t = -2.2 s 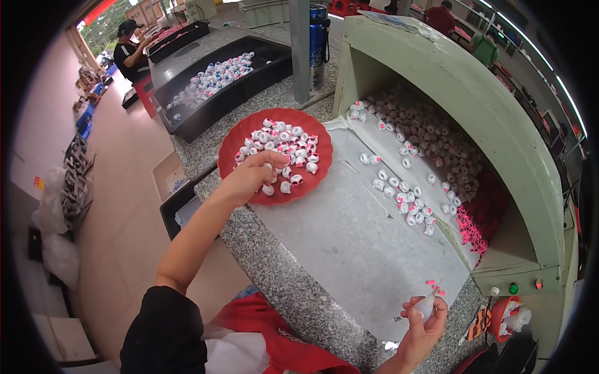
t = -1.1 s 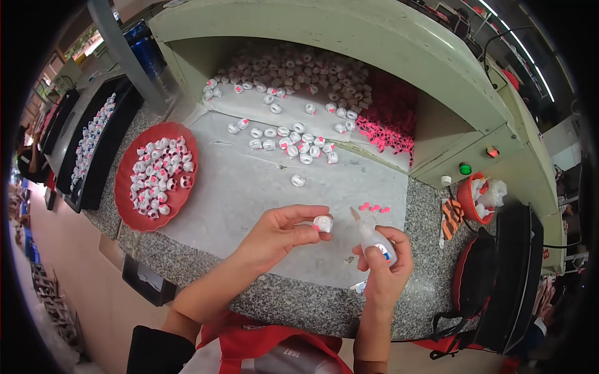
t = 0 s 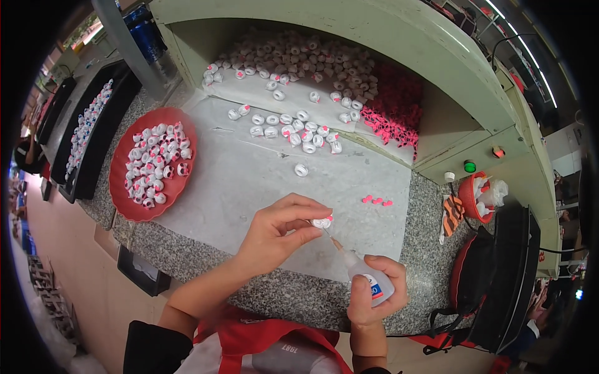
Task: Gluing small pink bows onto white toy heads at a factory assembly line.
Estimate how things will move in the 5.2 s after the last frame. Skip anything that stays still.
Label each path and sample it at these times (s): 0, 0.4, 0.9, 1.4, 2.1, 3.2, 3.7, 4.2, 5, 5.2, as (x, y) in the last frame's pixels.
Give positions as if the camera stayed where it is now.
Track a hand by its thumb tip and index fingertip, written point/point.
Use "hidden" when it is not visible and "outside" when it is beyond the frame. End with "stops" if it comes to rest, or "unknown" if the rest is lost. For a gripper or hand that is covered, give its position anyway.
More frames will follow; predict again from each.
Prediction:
small glue bottle with nozzle: (369, 280) (364, 277) (360, 278) (363, 279) (369, 279) (377, 202) (362, 243) (364, 247) (362, 252) (361, 256)
white toy head: (322, 221) (322, 221) (322, 224) (322, 225) (320, 220) (316, 212) (327, 221) (329, 231) stops
small pink bow: (367, 199) (367, 199) (367, 199) (367, 199) (367, 199) hidden (325, 228) (334, 236) stops
left hand: (317, 234)/(325, 209) (317, 233)/(321, 208) (317, 235)/(323, 211) (316, 235)/(323, 212) (314, 235)/(319, 208) (312, 224)/(315, 201) (322, 232)/(329, 210) (321, 237)/(334, 220) (321, 237)/(326, 216) (320, 238)/(325, 219)
right hand: (358, 277)/(373, 259) (352, 272)/(364, 257) (345, 270)/(361, 256) (350, 269)/(364, 257) (355, 270)/(368, 258) (368, 205)/(376, 202) (335, 231)/(342, 226) (332, 240)/(338, 227) (333, 237)/(343, 237) (333, 238)/(344, 238)

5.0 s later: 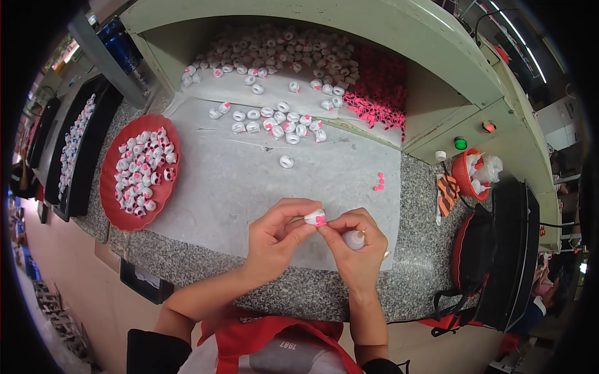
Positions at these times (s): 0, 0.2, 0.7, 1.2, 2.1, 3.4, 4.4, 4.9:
small glue bottle with nozzle: (354, 239) (353, 243) (355, 242) (352, 236) (358, 219) (356, 265) stops
white toy head: (315, 218) (315, 219) (318, 223) (314, 217) (184, 160) hidden hidden hidden
white toy head: (285, 162) (285, 162) (285, 162) (285, 162) (285, 162) (306, 209) stops
left hand: (311, 228)/(314, 205) (309, 229)/(312, 209) (311, 232)/(319, 213) (306, 220)/(313, 200) (191, 177)/(190, 161) (306, 221)/(303, 195) stops
right hand: (323, 227)/(333, 226) (323, 228)/(334, 226) (323, 231)/(332, 219) (321, 231)/(328, 211) (330, 216)/(341, 207) (343, 260)/(357, 243) stops

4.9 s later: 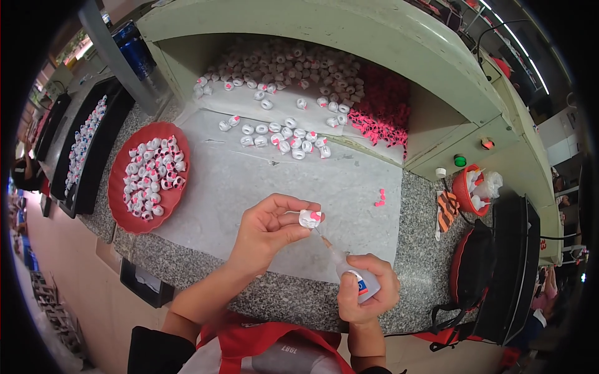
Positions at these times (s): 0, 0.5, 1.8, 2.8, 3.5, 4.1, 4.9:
small glue bottle with nozzle: (357, 278) (403, 212) (446, 232) (513, 297) (343, 229) (411, 311) (372, 282)
white toy head: (311, 218) (318, 236) (418, 212) (535, 280) (183, 167) hidden hidden
small pink bow: (379, 204) (379, 204) (386, 225) (439, 239) hidden hidden hidden
bunch of small pink bows: (379, 128) (379, 128) (379, 128) (379, 128) (379, 128) (379, 143) (376, 175)
left hand: (306, 232)/(306, 207) (310, 245)/(312, 220) (393, 231)/(406, 198) (472, 268)/(472, 214) (188, 177)/(187, 164) (379, 172)/(380, 156) (294, 186)/(301, 177)
right hand: (346, 271)/(357, 257) (387, 213)/(393, 209) (411, 228)/(418, 220) (464, 292)/(501, 250) (313, 220)/(316, 218) (396, 295)/(392, 297) (351, 279)/(362, 265)

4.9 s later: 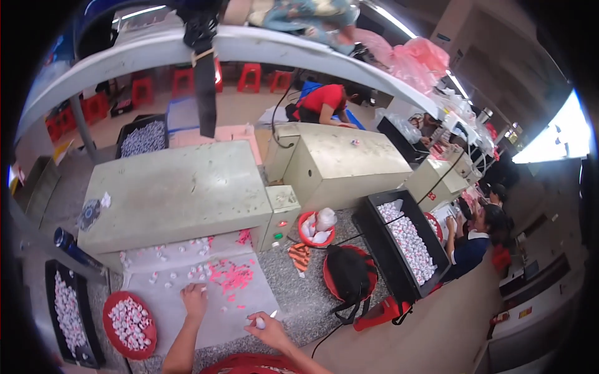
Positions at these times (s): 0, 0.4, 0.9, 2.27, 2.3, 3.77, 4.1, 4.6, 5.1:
small glue bottle with nozzle: (260, 324) (258, 299) (287, 339) (279, 352) (278, 353) (263, 306) (247, 299) (255, 324) (265, 323)
white toy head: (203, 289) (211, 296) (233, 320) (229, 323) (228, 323) (199, 307) (203, 312) (222, 313) (231, 323)
small pink bow: hidden hidden hidden hidden hidden (228, 315) (228, 320) (228, 328) (234, 330)
left hand: (204, 293)/(204, 287) (208, 302)/(214, 290) (229, 328)/(227, 309) (230, 332)/(223, 316) (230, 332)/(223, 316) (204, 320)/(196, 302) (204, 323)/(196, 305) (224, 323)/(218, 307) (229, 332)/(227, 319)
right hand: (248, 327)/(252, 318) (255, 308)/(261, 291) (284, 342)/(288, 322) (269, 352)/(271, 339) (268, 353)/(270, 340) (262, 312)/(262, 304) (246, 304)/(250, 298) (234, 330)/(234, 323) (241, 331)/(247, 326)

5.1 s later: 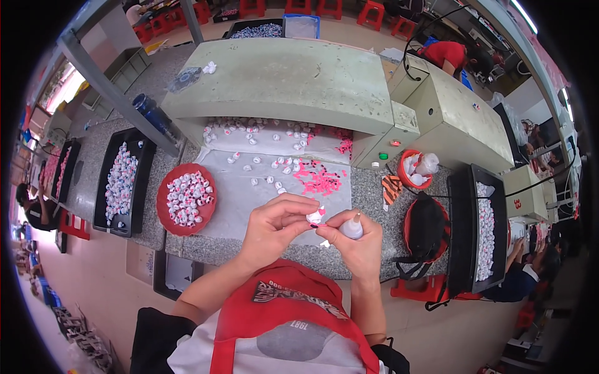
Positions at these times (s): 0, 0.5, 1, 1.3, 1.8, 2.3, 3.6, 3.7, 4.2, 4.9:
small glue bottle with nozzle: (351, 229) (349, 229) (349, 232) (353, 233) (354, 230) (328, 224) (338, 221) (362, 223) (358, 269) (352, 267)
white toy head: (314, 216) (317, 217) (317, 214) (324, 211) (321, 224) (295, 223) hidden hidden hidden hidden
white toy head: hidden hidden hidden hidden hidden hidden (279, 187) (297, 193) (316, 211) (313, 208)
small pink bow: (314, 225) (321, 221) (322, 217) (326, 214) hidden hidden hidden hidden hidden hidden
left hand: (306, 226)/(313, 209) (309, 227)/(317, 208) (311, 219)/(317, 204) (313, 215)/(315, 195) (315, 234)/(313, 216) (292, 231)/(292, 219) (276, 192)/(283, 175) (291, 196)/(300, 174) (316, 224)/(313, 194) (311, 221)/(313, 198)
right hand: (321, 230)/(330, 226) (317, 227)/(327, 216) (323, 224)/(330, 216) (326, 224)/(335, 210) (326, 230)/(331, 219) (304, 226)/(305, 219) (331, 227)/(340, 210) (352, 229)/(361, 207) (348, 265)/(360, 251) (341, 258)/(353, 245)

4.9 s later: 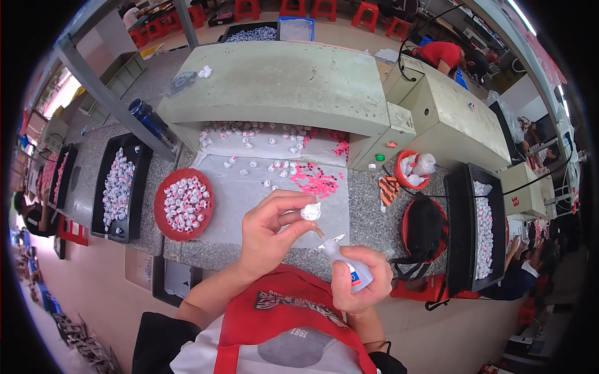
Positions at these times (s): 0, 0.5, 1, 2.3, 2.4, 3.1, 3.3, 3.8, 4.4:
small glue bottle with nozzle: (350, 270) (349, 271) (354, 274) (326, 210) (333, 210) (346, 230) (346, 232) (341, 232) (339, 231)
white toy head: (311, 211) (310, 213) (308, 214) (284, 202) (291, 202) (306, 215) (307, 218) (308, 218) (303, 220)
small pink bow: hidden hidden hidden hidden (322, 205) (307, 223) (308, 227) hidden hidden
left hand: (309, 225)/(310, 201) (307, 225)/(307, 200) (303, 228)/(304, 201) (281, 214)/(281, 194) (289, 213)/(289, 192) (300, 227)/(303, 207) (301, 230)/(306, 210) (302, 226)/(309, 210) (298, 225)/(303, 207)
right hand: (340, 261)/(351, 248) (337, 261)/(349, 249) (341, 262)/(353, 251) (315, 211)/(318, 207) (320, 209)/(323, 207) (315, 225)/(322, 220) (314, 229)/(322, 221) (310, 229)/(317, 214) (310, 229)/(313, 214)

